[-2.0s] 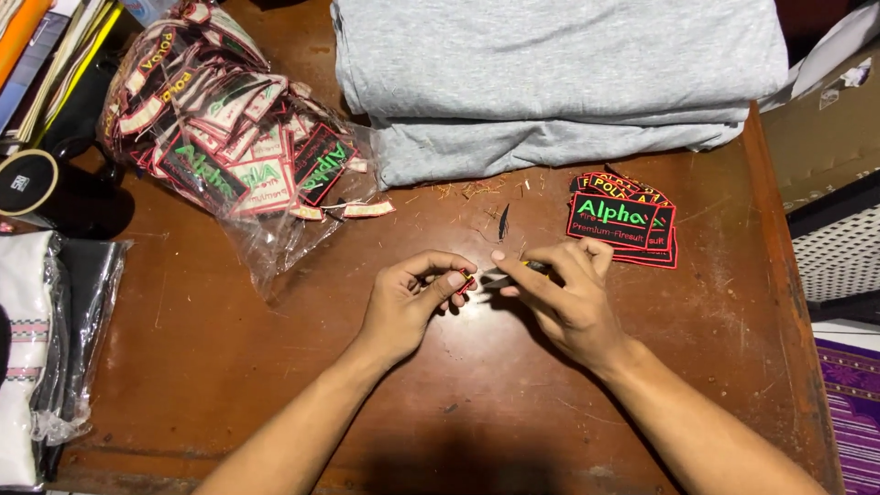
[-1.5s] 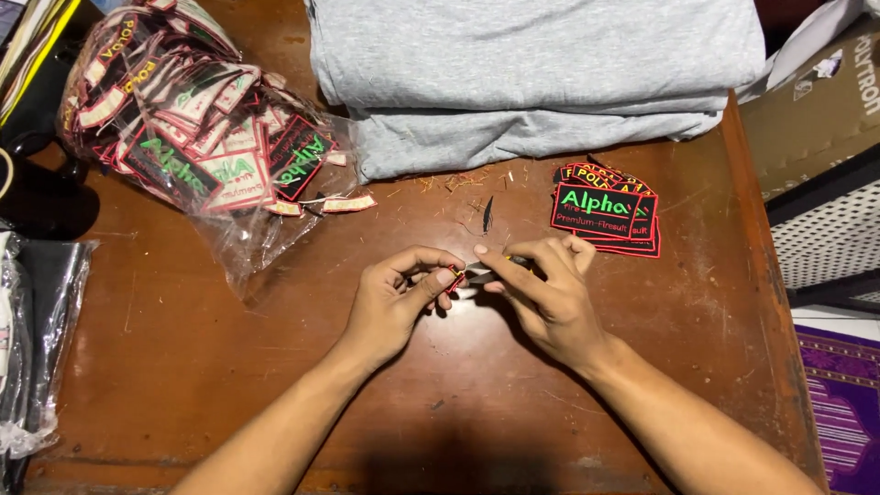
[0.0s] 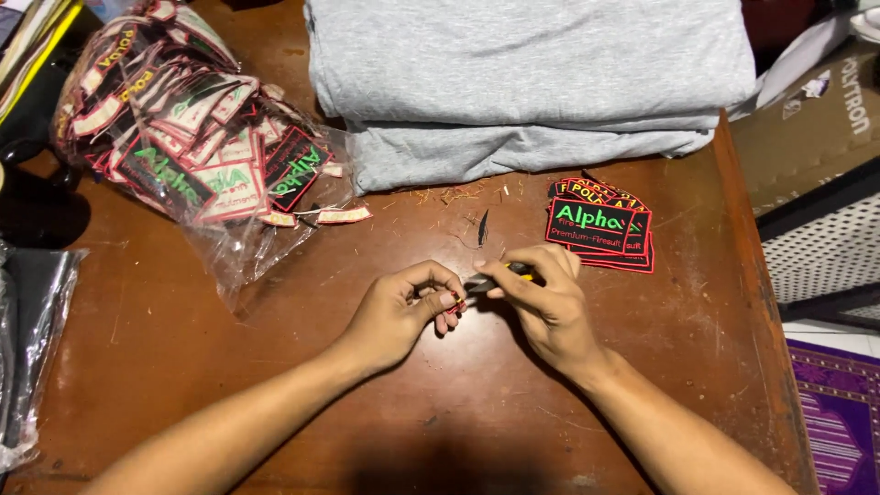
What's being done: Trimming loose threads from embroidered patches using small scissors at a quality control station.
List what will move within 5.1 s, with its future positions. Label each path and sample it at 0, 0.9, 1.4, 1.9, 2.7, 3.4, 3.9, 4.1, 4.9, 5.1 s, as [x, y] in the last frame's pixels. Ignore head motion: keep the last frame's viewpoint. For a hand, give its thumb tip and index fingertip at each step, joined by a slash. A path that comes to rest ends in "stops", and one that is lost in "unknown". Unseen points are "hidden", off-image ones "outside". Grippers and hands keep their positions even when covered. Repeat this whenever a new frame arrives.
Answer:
curved black and red POLDA patch: [455, 305] [442, 296] [442, 295] [444, 294] [440, 299] [438, 296] [441, 298] [441, 301] stops
yellow-handled thread snips: [499, 278] [481, 291] [482, 285] [482, 285] [479, 292] [477, 285] [478, 287] [477, 291] stops
left hand: [457, 294]/[465, 292] [441, 291]/[448, 280] [440, 293]/[446, 279] [441, 291]/[445, 278] [440, 291]/[447, 282] [436, 287]/[443, 278] [439, 292]/[446, 283] [440, 292]/[447, 285] stops
right hand: [492, 290]/[483, 269] [473, 307]/[462, 288] [471, 301]/[462, 280] [470, 300]/[459, 278] [469, 306]/[457, 290] [471, 303]/[459, 284] [470, 302]/[458, 281] [468, 304]/[457, 288] stops

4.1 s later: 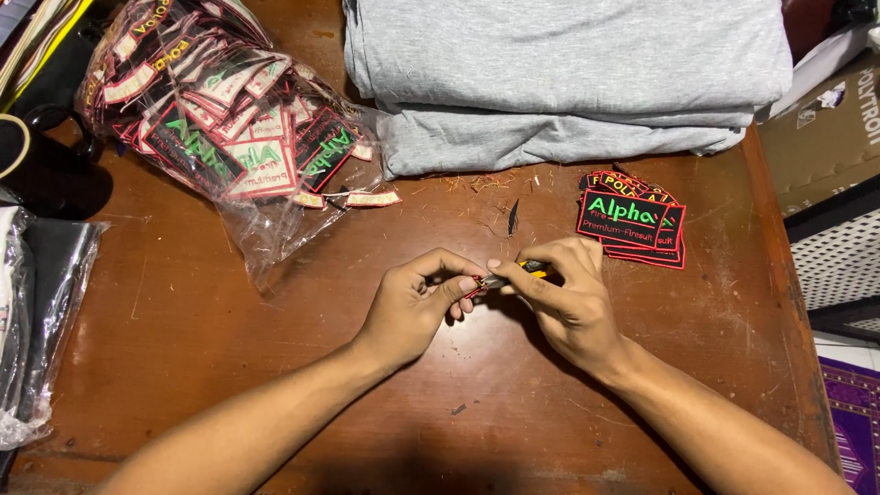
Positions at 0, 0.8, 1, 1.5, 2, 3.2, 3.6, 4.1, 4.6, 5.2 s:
curved black and red POLDA patch: [476, 286] [475, 289] [475, 289] [475, 293] [476, 292] [475, 278] [492, 297] [492, 278] stops
yellow-handled thread snips: [517, 275] [516, 278] [516, 279] [515, 279] [517, 279] [531, 263] [535, 300] [551, 332] [568, 284] [557, 289]
left hand: [476, 277]/[482, 270] [479, 279]/[485, 274] [479, 279]/[485, 274] [478, 282]/[484, 275] [478, 282]/[484, 275] [473, 272]/[473, 247] [481, 283]/[455, 275] [476, 277]/[458, 275] [476, 278]/[464, 277] [487, 283]/[492, 281]
right hand: [507, 289]/[496, 272] [505, 293]/[492, 275] [504, 292]/[493, 276] [502, 293]/[491, 279] [503, 292]/[492, 281] [515, 276]/[527, 219] [488, 313]/[486, 277] [517, 286]/[516, 277] [518, 262]/[511, 271] [517, 270]/[512, 280]

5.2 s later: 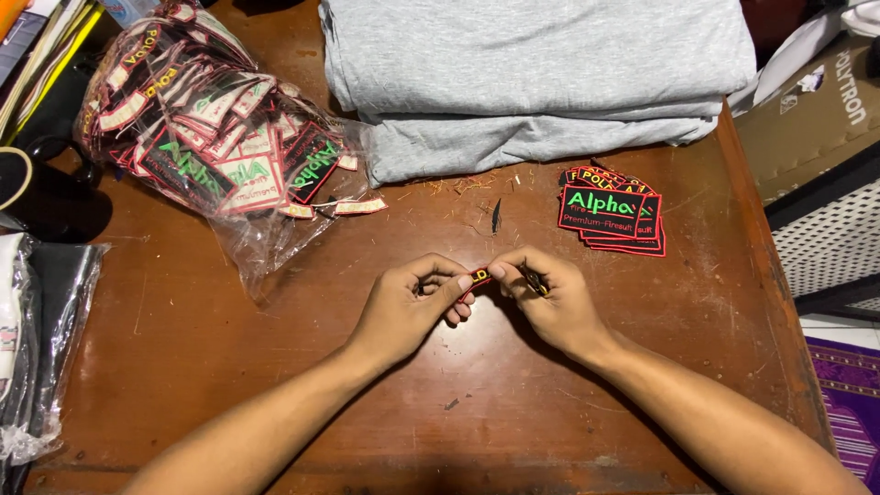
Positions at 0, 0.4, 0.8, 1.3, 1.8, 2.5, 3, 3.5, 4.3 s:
curved black and red POLDA patch: [476, 278] [463, 266] [459, 258] [457, 259] [456, 264] [455, 269] [457, 269] stops
yellow-handled thread snips: [535, 282] [522, 282] [507, 271] [498, 270] stops
left hand: [468, 280]/[473, 279] [453, 270]/[459, 268] [449, 265]/[459, 256] [451, 267]/[457, 254] [449, 266]/[458, 258] [446, 268]/[456, 264] [447, 270]/[458, 260] [452, 273]/[460, 260] [453, 279]/[461, 268]
right hand: [497, 266]/[492, 276] [477, 275]/[482, 250] [493, 267]/[483, 230] [490, 278]/[474, 249] [488, 274]/[474, 247] [484, 280]/[467, 253] [483, 281]/[467, 252] [484, 282]/[474, 244] [483, 279]/[481, 245]

